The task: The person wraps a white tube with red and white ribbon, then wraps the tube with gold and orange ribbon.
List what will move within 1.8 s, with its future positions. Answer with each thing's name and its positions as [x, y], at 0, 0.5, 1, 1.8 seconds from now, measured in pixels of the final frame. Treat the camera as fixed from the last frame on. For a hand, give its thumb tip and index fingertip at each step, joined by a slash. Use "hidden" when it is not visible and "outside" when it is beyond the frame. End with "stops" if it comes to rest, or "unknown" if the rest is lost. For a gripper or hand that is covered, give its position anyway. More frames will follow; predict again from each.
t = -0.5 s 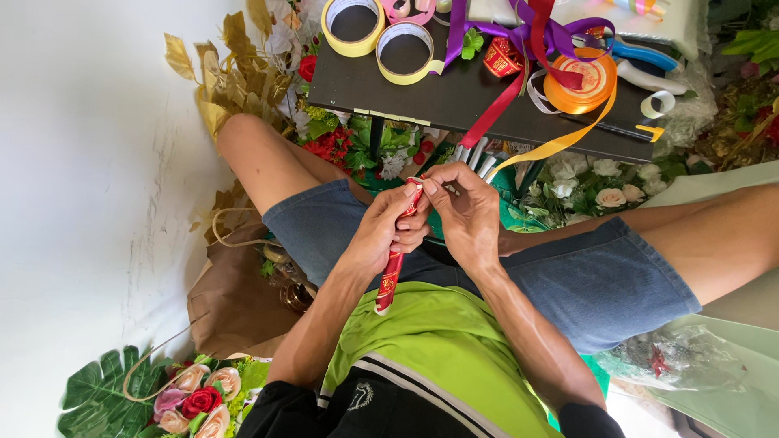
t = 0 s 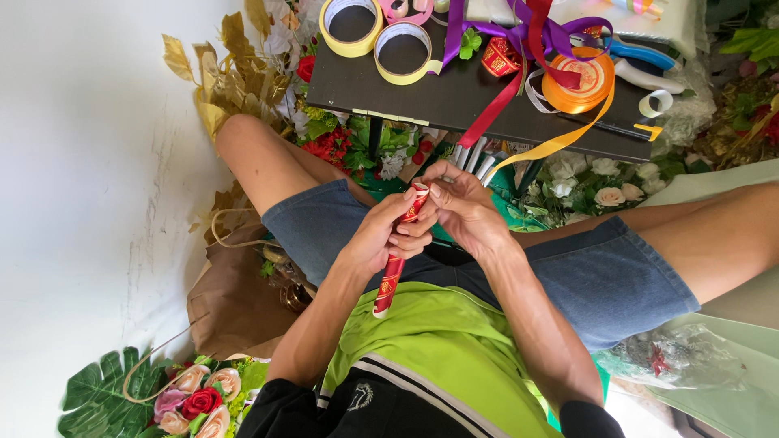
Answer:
tube wrapped in red ribbon with gold print: [399, 249] [398, 252] [406, 225] [377, 194]
left hand: [414, 188]/[423, 214] [413, 188]/[423, 214] [393, 175]/[417, 170] [336, 155]/[354, 147]
right hand: [428, 186]/[426, 179] [426, 192]/[427, 185] [444, 182]/[434, 175] [410, 227]/[396, 220]

